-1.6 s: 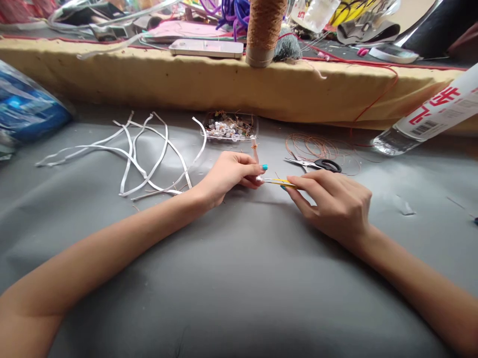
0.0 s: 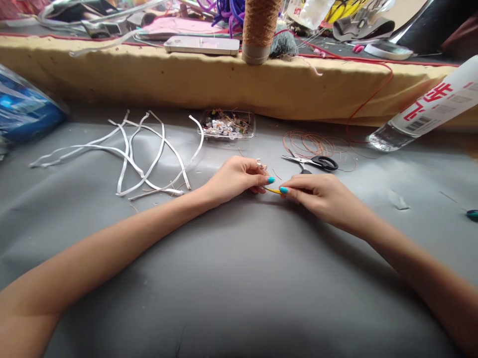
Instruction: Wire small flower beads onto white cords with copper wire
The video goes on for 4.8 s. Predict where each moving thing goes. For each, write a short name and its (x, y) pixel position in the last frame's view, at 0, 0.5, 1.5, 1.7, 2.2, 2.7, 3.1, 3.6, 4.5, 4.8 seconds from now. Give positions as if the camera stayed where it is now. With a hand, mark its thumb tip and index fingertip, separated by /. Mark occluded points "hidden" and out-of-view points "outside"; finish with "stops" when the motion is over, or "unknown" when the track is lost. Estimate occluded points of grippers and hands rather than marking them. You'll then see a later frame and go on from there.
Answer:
yellow tweezers: (277, 192) (290, 190) (314, 178) (317, 174) (305, 181) (308, 180) (306, 184) stops
short white cord with copper wire: (262, 172) (268, 171) (282, 174) (283, 171) (272, 178) (271, 166) (275, 175) (274, 176) (276, 167) (280, 167)
left hand: (278, 180)/(269, 184) (273, 184)/(274, 183) (271, 178)/(278, 176) (268, 171)/(277, 169) (264, 173)/(266, 176) (270, 178)/(270, 175) (265, 174)/(273, 175) (270, 178)/(270, 178) (278, 185)/(274, 183) (276, 180)/(286, 179)
right hand: (284, 189)/(282, 199) (289, 181)/(296, 202) (301, 183)/(298, 177) (301, 178)/(298, 176) (284, 185)/(284, 191) (286, 184)/(293, 195) (283, 186)/(292, 196) (281, 192)/(288, 202) (279, 194)/(292, 204) (283, 192)/(288, 198)

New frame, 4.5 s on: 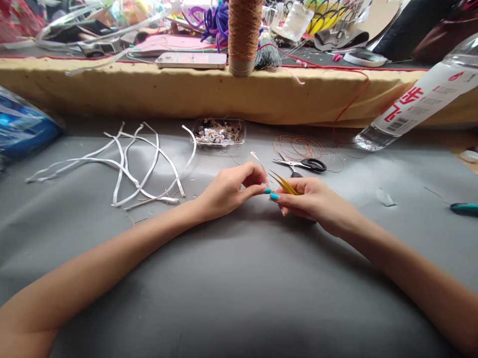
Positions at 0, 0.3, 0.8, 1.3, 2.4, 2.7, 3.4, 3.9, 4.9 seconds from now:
yellow tweezers: (290, 188) (291, 187) (288, 193) (290, 190) (292, 188) (298, 181) (290, 183) (310, 174) (297, 186)
short white cord with copper wire: (264, 171) (267, 171) (269, 171) (277, 171) (274, 168) (279, 171) (280, 183) (263, 173) (267, 172)
left hand: (267, 188)/(263, 187) (264, 183)/(274, 182) (270, 192)/(265, 192) (269, 191)/(268, 192) (268, 183)/(265, 192) (271, 184)/(268, 192) (272, 188)/(265, 194) (259, 178)/(265, 177) (248, 147)/(249, 166)
right hand: (267, 197)/(281, 206) (271, 194)/(278, 200) (265, 204)/(279, 212) (267, 202)/(280, 210) (269, 191)/(273, 191) (274, 183)/(277, 192) (270, 191)/(280, 196) (284, 174)/(294, 140) (273, 188)/(283, 205)

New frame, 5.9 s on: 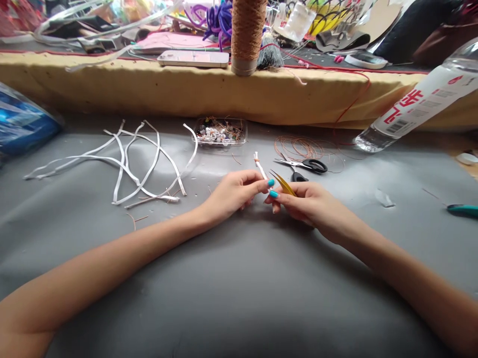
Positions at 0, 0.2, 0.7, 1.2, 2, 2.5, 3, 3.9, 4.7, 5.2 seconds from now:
yellow tweezers: (288, 189) (287, 189) (291, 184) (297, 198) (298, 200) (295, 190) (290, 192) (283, 182) (278, 183) (277, 185)
short white cord with copper wire: (262, 173) (261, 170) (262, 169) (260, 167) (266, 169) (261, 172) (264, 171) (255, 162) (249, 165) (256, 162)
left hand: (273, 182)/(266, 193) (270, 181)/(264, 192) (270, 183)/(264, 194) (267, 182)/(263, 194) (270, 184)/(268, 194) (269, 186)/(268, 196) (272, 188)/(265, 195) (264, 176)/(260, 179) (259, 175)/(256, 182) (268, 179)/(262, 181)
right hand: (269, 193)/(274, 210) (270, 194)/(269, 207) (273, 186)/(272, 204) (274, 199)/(272, 203) (272, 192)/(272, 207) (274, 200)/(278, 204) (268, 195)/(276, 207) (284, 183)/(274, 181) (290, 184)/(280, 182) (289, 184)/(285, 186)

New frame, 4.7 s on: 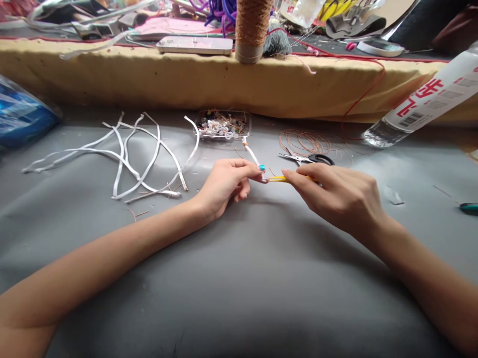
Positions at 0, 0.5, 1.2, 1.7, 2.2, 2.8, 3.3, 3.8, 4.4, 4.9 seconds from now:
yellow tweezers: (284, 179) (282, 181) (281, 185) (283, 187) (278, 181) (278, 183) (281, 183) (297, 185) (321, 189) (321, 189)
short white cord with copper wire: (254, 159) (261, 156) (274, 159) (276, 157) (274, 151) (278, 155) (282, 155) (272, 153) (280, 160) (276, 164)
left hand: (264, 170)/(261, 177) (273, 174)/(267, 177) (273, 185)/(277, 175) (273, 181)/(273, 178) (273, 177)/(271, 177) (274, 177)/(265, 182) (278, 180)/(266, 184) (275, 177)/(261, 184) (277, 182)/(268, 187) (274, 183)/(270, 183)
right hand: (296, 180)/(286, 178) (295, 180)/(291, 181) (295, 184)/(289, 192) (287, 185)/(288, 203) (280, 189)/(281, 182) (280, 188)/(282, 186) (287, 187)/(279, 189) (279, 192)/(276, 181) (291, 182)/(286, 185) (290, 184)/(283, 188)

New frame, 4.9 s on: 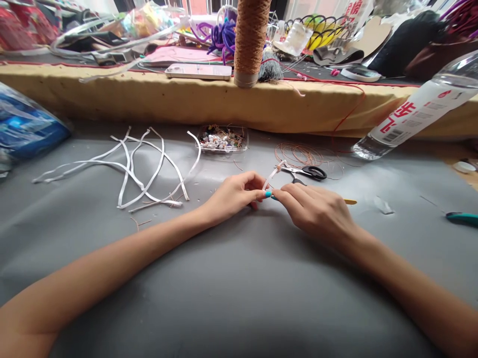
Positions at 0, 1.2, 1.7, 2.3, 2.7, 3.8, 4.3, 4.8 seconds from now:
yellow tweezers: (312, 199) (295, 198) (295, 199) (296, 201) (275, 201) (273, 199) (269, 197) (280, 194)
short white cord with copper wire: (271, 176) (265, 194) (261, 200) (258, 189) (257, 192) stops
left hand: (269, 193)/(266, 193) (267, 179)/(267, 177) (269, 186)/(265, 188) (264, 176)/(254, 178) (260, 178)/(258, 176) (254, 177)/(251, 182) (257, 180)/(253, 185) (256, 180)/(254, 185)
right hand: (284, 194)/(278, 198) (279, 200)/(267, 204) (278, 206)/(266, 210) (278, 203)/(272, 206) (274, 203)/(269, 201) (271, 202)/(265, 194) (278, 195)/(270, 197) (275, 196)/(267, 197)

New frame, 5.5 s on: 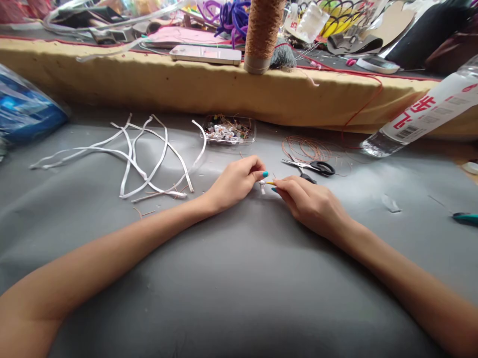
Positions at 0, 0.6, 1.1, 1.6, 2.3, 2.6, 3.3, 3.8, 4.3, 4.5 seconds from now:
yellow tweezers: (275, 183) (307, 186) (305, 191) (274, 187) (290, 191) (298, 192) (314, 185) (317, 182) (313, 186) (317, 183)
short white cord with copper wire: (262, 185) (263, 186) (263, 187) (264, 188) (278, 180) (279, 185) (284, 193) (283, 186) (281, 188) (282, 183)
left hand: (262, 172)/(261, 177) (264, 174)/(262, 179) (262, 175)/(261, 181) (262, 176)/(263, 182) (278, 180)/(272, 190) (284, 185)/(275, 193) (287, 188)/(275, 198) (283, 179)/(273, 187) (284, 184)/(278, 189) (281, 179)/(280, 186)
right hand: (280, 191)/(276, 190) (288, 184)/(278, 188) (279, 188)/(277, 190) (287, 191)/(276, 194) (290, 188)/(279, 191) (288, 194)/(286, 198) (291, 185)/(291, 201) (290, 184)/(286, 195) (287, 188)/(286, 201) (290, 187)/(288, 199)

